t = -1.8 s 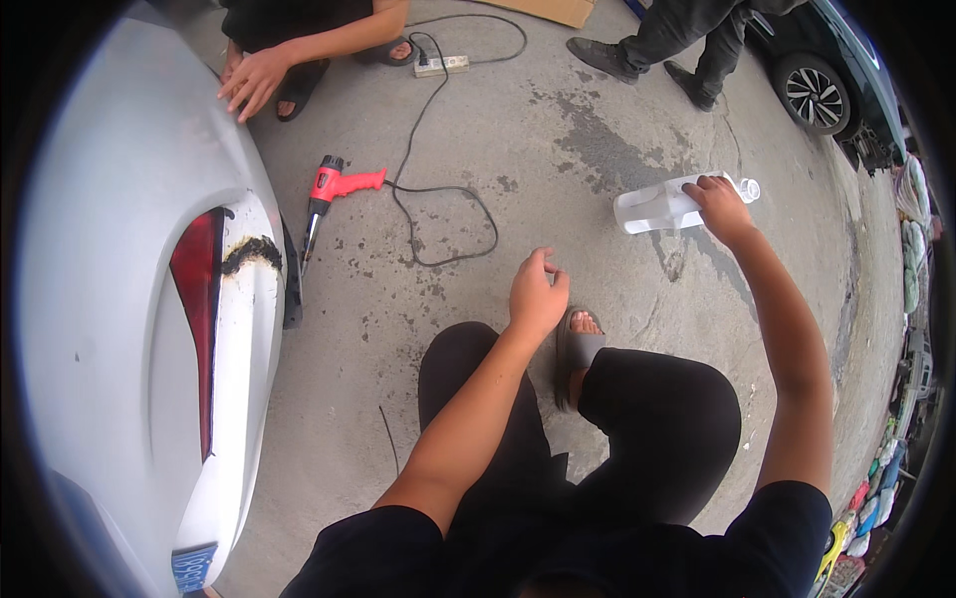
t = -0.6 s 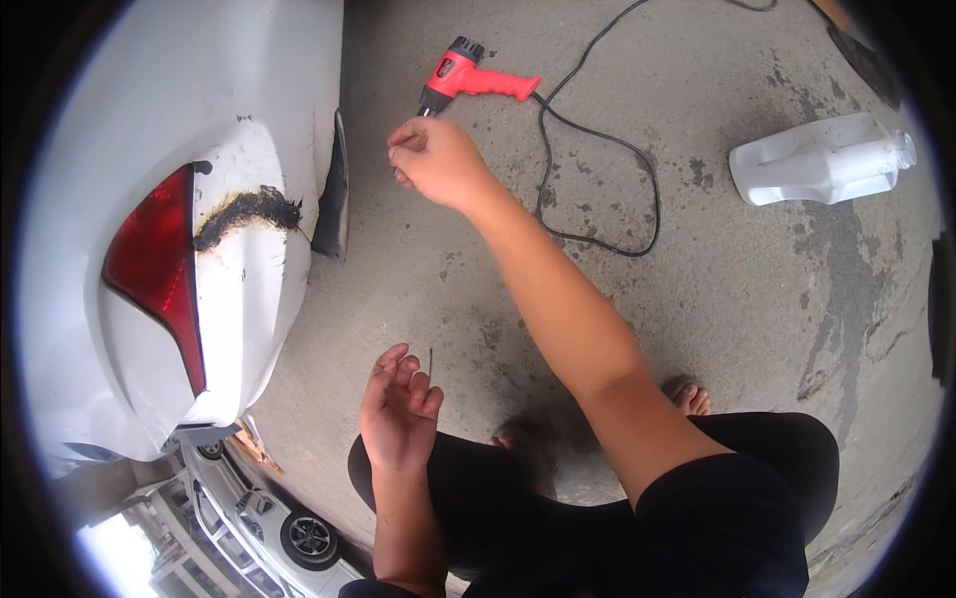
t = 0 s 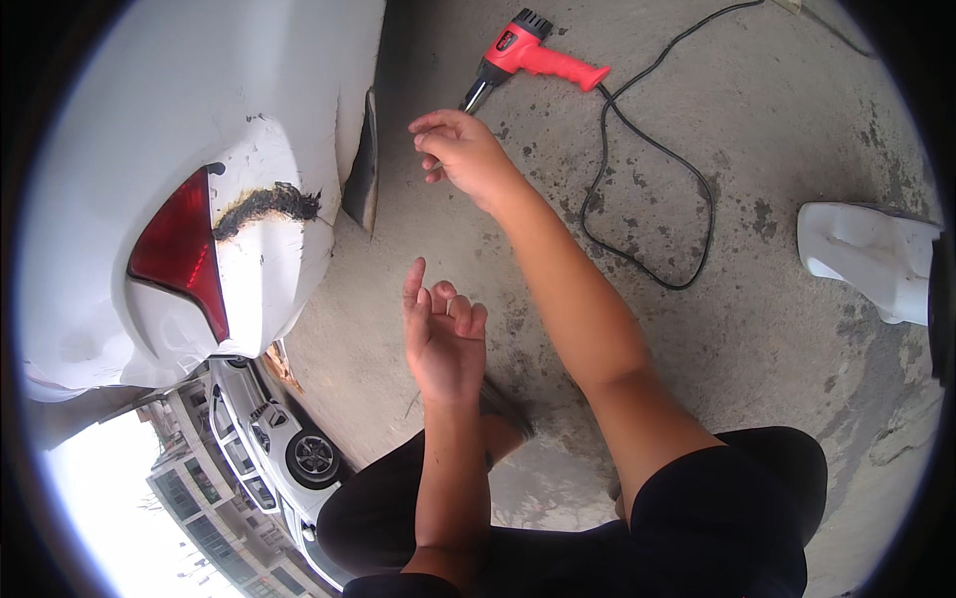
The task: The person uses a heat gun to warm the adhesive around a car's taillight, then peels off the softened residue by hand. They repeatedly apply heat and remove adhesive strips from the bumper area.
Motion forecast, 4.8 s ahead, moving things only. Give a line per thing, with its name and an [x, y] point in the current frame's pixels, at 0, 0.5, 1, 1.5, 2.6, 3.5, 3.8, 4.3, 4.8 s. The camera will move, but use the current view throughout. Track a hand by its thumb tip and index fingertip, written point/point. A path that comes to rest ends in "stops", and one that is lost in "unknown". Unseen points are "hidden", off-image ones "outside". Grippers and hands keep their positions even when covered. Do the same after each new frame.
left hand: [417, 299]/[420, 267] [358, 256]/[351, 205] [350, 203]/[350, 197] [371, 162]/[376, 153] [364, 146]/[371, 148] [354, 138]/[362, 153] [355, 140]/[354, 124] [359, 158]/[366, 136] [327, 209]/[346, 210]
right hand: [416, 141]/[410, 134] [574, 80]/[579, 66] [517, 129]/[512, 123] [441, 115]/[440, 109] [413, 121]/[422, 115] [446, 130]/[451, 129] [434, 131]/[435, 131] [359, 133]/[363, 111] [370, 156]/[371, 157]

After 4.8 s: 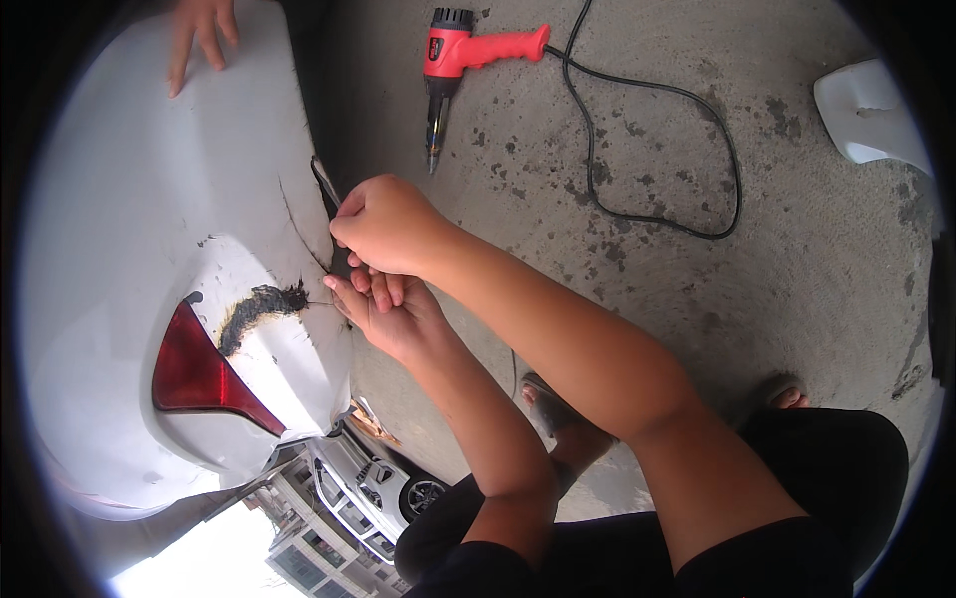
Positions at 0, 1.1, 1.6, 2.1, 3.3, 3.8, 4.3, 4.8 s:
left hand: [327, 286]/[347, 280] [343, 265]/[350, 256] [359, 235]/[359, 231] [348, 263]/[344, 271] [349, 273]/[339, 281] [334, 282]/[326, 289] [336, 277]/[328, 285] [342, 275]/[333, 281]
right hand: [342, 223]/[349, 221] [341, 220]/[345, 244] [350, 174]/[351, 194] [350, 171]/[359, 192] [344, 187]/[346, 204] [335, 196]/[338, 213] [336, 199]/[338, 211] [335, 192]/[345, 205]

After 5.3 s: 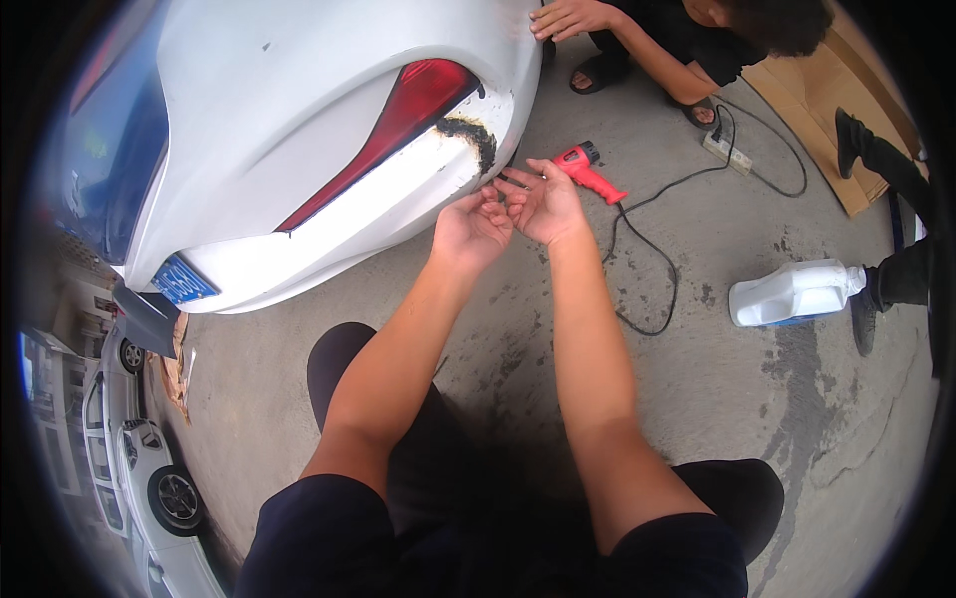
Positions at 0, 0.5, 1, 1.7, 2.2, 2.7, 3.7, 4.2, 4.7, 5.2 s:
left hand: [476, 191]/[484, 187] [475, 191]/[483, 188] [475, 191]/[484, 186] [479, 192]/[485, 188] [481, 191]/[486, 189] [483, 193]/[489, 189] [470, 188]/[492, 170] [476, 183]/[494, 164] [480, 192]/[494, 178] [470, 196]/[479, 190]
right hand: [530, 158]/[502, 170] [533, 153]/[502, 168] [533, 155]/[506, 169] [525, 55]/[481, 78] [527, 51]/[473, 75] [541, 62]/[491, 81] [453, 181]/[467, 128] [443, 179]/[460, 128] [496, 155]/[510, 129] [521, 165]/[496, 176]

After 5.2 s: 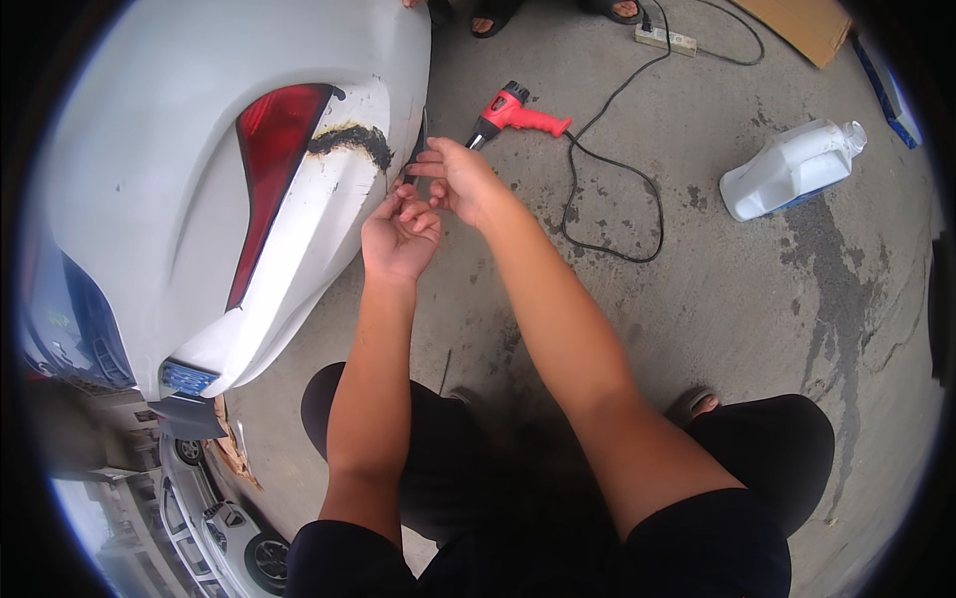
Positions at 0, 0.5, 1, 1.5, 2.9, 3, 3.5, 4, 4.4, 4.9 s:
left hand: [394, 193]/[400, 183] [383, 187]/[393, 186] [382, 186]/[390, 185] [377, 201]/[389, 202] [375, 183]/[376, 187] [376, 184]/[378, 185] [368, 199]/[380, 183] [371, 211]/[381, 202] [387, 220]/[383, 204] [410, 317]/[400, 306]
right hand: [432, 139]/[416, 159] [426, 125]/[404, 150] [421, 120]/[401, 151] [400, 144]/[404, 153] [410, 130]/[400, 155] [415, 127]/[402, 154] [424, 118]/[406, 155] [413, 123]/[391, 153] [420, 130]/[397, 159] [421, 131]/[394, 166]

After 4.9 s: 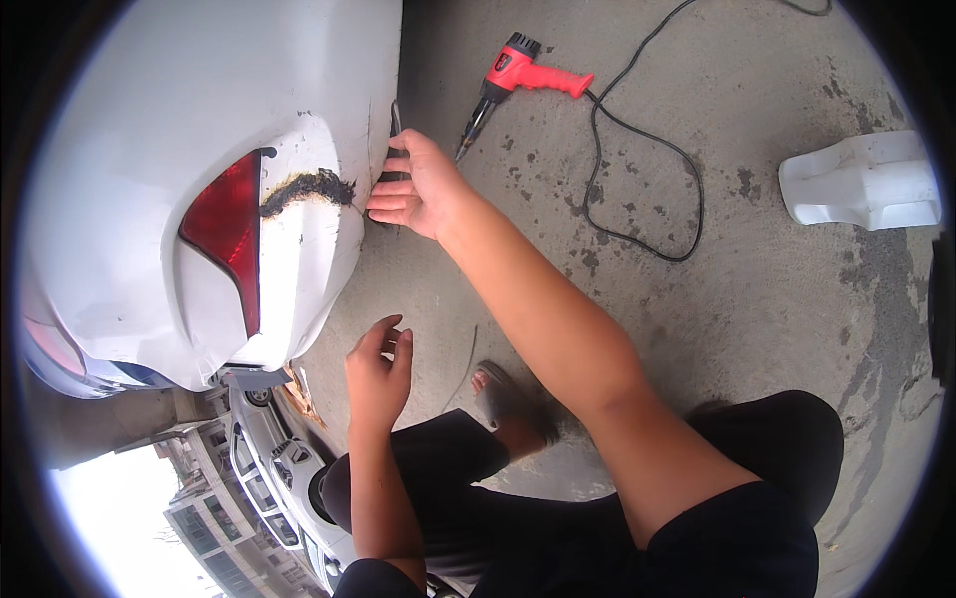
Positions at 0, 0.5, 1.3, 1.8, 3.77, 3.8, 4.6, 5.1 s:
left hand: [406, 334]/[398, 320] [448, 390]/[436, 369] [464, 384]/[449, 359] [465, 384]/[453, 361] [473, 379]/[465, 353] [474, 378]/[465, 352] [513, 407]/[515, 361] [512, 393]/[512, 348]
right hand: [390, 137]/[380, 167] [388, 145]/[376, 171] [382, 148]/[374, 171] [384, 149]/[379, 171] [390, 163]/[379, 188] [389, 162]/[380, 187] [480, 133]/[450, 151] [453, 135]/[416, 151]

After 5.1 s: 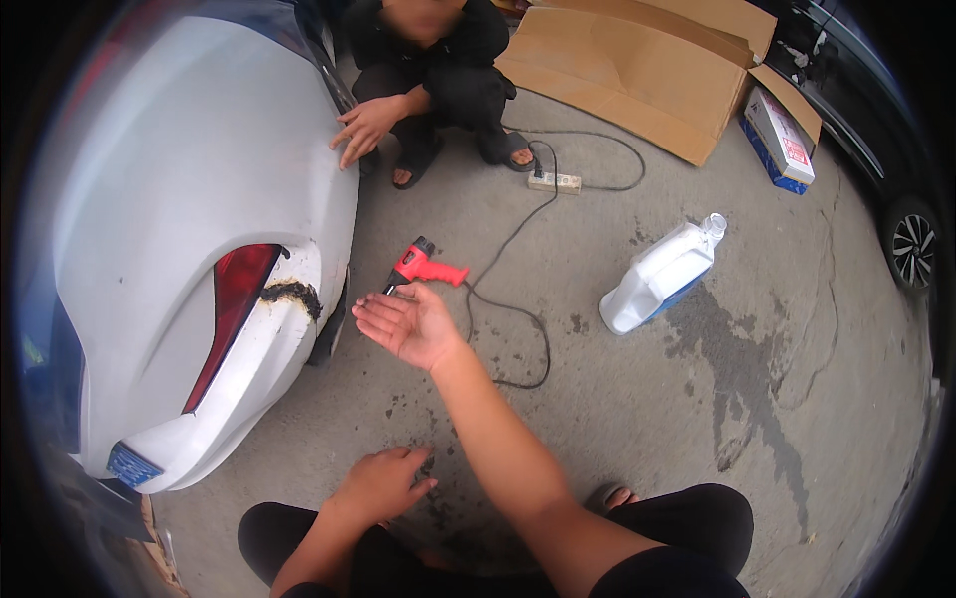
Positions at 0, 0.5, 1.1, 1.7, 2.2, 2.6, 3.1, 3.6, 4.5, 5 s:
left hand: [432, 484]/[426, 452] [428, 486]/[419, 456] [399, 493]/[404, 469] [396, 532]/[389, 510] [395, 536]/[389, 519] [394, 535]/[386, 516] [302, 448]/[307, 459] [270, 381]/[285, 399] [271, 380]/[280, 391] [272, 377]/[286, 396]
right hand: [399, 286]/[369, 296] [415, 275]/[386, 285] [382, 301]/[361, 312] [335, 381]/[320, 366] [292, 385]/[277, 377] [290, 382]/[277, 379] [293, 381]/[288, 383] [295, 374]/[285, 374] [300, 365]/[300, 377] [303, 365]/[298, 378]

